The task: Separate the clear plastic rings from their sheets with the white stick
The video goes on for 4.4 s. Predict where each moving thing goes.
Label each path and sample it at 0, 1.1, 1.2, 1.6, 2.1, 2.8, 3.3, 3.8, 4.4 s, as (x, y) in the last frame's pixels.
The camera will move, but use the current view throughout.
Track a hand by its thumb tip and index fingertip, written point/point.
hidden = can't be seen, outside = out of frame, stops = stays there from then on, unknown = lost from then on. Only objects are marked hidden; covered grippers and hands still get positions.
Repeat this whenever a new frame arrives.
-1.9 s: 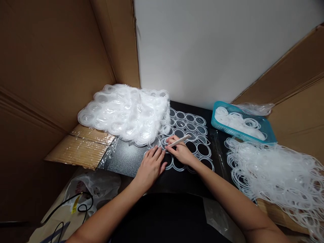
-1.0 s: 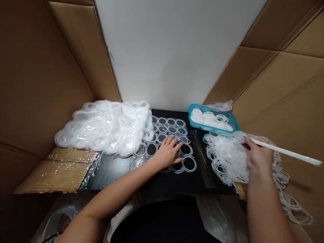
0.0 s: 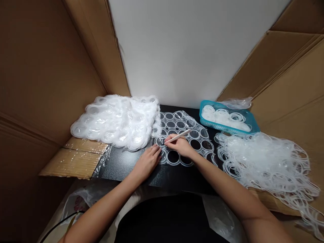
white stick: (178, 136) (202, 124) (202, 122) (179, 142) (170, 151) (285, 146) (250, 145) (222, 145) (250, 151)
left hand: (161, 156)/(162, 149) (158, 157)/(161, 149) (158, 157)/(161, 149) (156, 167)/(157, 161) (157, 172)/(159, 163) (152, 169)/(155, 163) (201, 162)/(204, 152) (203, 161)/(205, 151) (204, 163)/(207, 154)
right hand: (166, 143)/(168, 144) (185, 123)/(186, 126) (188, 120)/(188, 123) (166, 145)/(166, 148) (159, 159)/(161, 161) (251, 140)/(251, 142) (229, 142)/(230, 145) (207, 145)/(207, 149) (232, 147)/(228, 148)

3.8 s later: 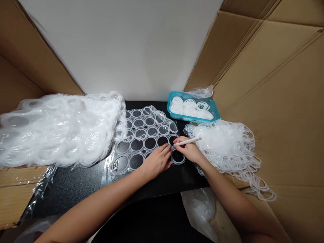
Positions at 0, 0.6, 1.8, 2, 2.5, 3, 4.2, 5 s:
white stick: (188, 141) (211, 144) (214, 149) (186, 163) (178, 175) (199, 141) (195, 132) (163, 157)
left hand: (173, 161)/(175, 150) (173, 164)/(176, 154) (169, 176)/(173, 165) (164, 180)/(166, 167) (163, 180)/(165, 169) (165, 176)/(166, 165) (163, 166)/(162, 152) (152, 166)/(153, 154)
right hand: (176, 144)/(176, 148) (196, 143)/(194, 144) (195, 145)/(192, 145) (172, 163)/(171, 165) (167, 169)/(163, 171) (184, 140)/(182, 141) (180, 132)/(181, 136) (153, 155)/(151, 158)

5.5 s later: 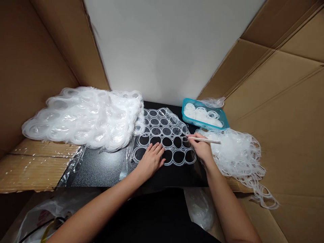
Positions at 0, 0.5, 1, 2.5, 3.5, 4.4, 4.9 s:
white stick: (205, 140) (218, 130) (198, 149) (185, 153) (163, 181) (194, 152) (189, 150)
small bunch of clear plastic rings: hidden hidden (180, 149) (166, 156) hidden (180, 144) (166, 149)
left hand: (164, 159)/(165, 149) (164, 159)/(165, 149) (163, 172)/(166, 163) (152, 175)/(154, 165) (151, 177)/(155, 167) (150, 176)/(155, 166) (154, 171)/(156, 158)
right hand: (189, 137)/(187, 139) (216, 127)/(222, 129) (180, 150)/(182, 151) (164, 155)/(167, 156) (156, 168)/(152, 170) (187, 143)/(185, 141) (172, 151)/(176, 154)

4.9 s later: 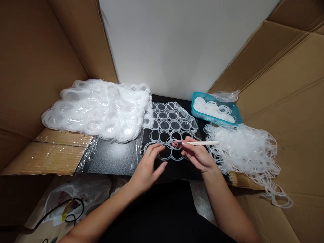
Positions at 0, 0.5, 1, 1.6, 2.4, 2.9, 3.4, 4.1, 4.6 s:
white stick: (200, 143) (196, 151) (196, 152) (179, 140) (203, 134) (217, 133) (170, 134) (158, 153) (166, 139)
small bunch of clear plastic rings: (177, 141) (168, 153) (168, 154) hidden hidden (194, 131) hidden hidden hidden
left hand: (164, 162)/(167, 149) (165, 149)/(164, 138) (162, 148)/(161, 138) (159, 154)/(163, 143) (159, 153)/(162, 144) (159, 151)/(163, 140) (152, 151)/(153, 142) stops
right hand: (183, 144)/(187, 146) (179, 158)/(181, 158) (183, 160)/(184, 160) (164, 142)/(165, 144) (193, 127)/(191, 128) (196, 127)/(202, 130) (155, 137)/(158, 140) (153, 143)/(150, 145) (154, 141)/(155, 144)

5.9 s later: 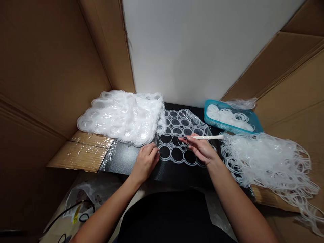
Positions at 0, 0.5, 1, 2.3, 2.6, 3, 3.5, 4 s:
white stick: (205, 138) (179, 159) (178, 161) (218, 146) (212, 151) (213, 153) (216, 154) (220, 156)
small bunch of clear plastic rings: (184, 140) hidden hidden (189, 145) (187, 159) (188, 157) stops
left hand: (158, 154)/(160, 151) (160, 168)/(164, 160) (159, 168)/(163, 161) (160, 160)/(163, 155) (187, 156)/(185, 143) (191, 161)/(191, 142) (185, 152)/(185, 135) (184, 154)/(184, 134)
right hand: (186, 138)/(191, 140) (165, 158)/(167, 162) (166, 158)/(166, 162) (195, 144)/(197, 147) (197, 157)/(198, 158) (200, 160)/(201, 161) (205, 162)/(205, 163) (209, 165)/(208, 165)

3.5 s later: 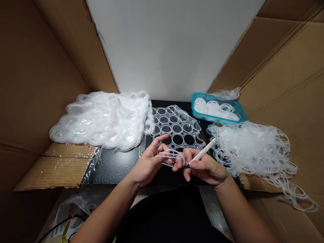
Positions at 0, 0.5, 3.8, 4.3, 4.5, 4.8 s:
white stick: (201, 153) (206, 155) (196, 162) (229, 179) (190, 170) (159, 163)
clear plastic sheet of rings: (174, 132) (174, 132) (172, 138) (160, 163) (154, 157) (153, 159)
left hand: (171, 155)/(170, 135) (169, 158)/(169, 135) (160, 152)/(164, 144) (136, 137)/(140, 132) (141, 124)/(151, 118) (141, 126)/(149, 122)
right hand: (191, 164)/(192, 165) (195, 167)/(195, 167) (198, 146)/(196, 146) (202, 159)/(197, 167) unknown

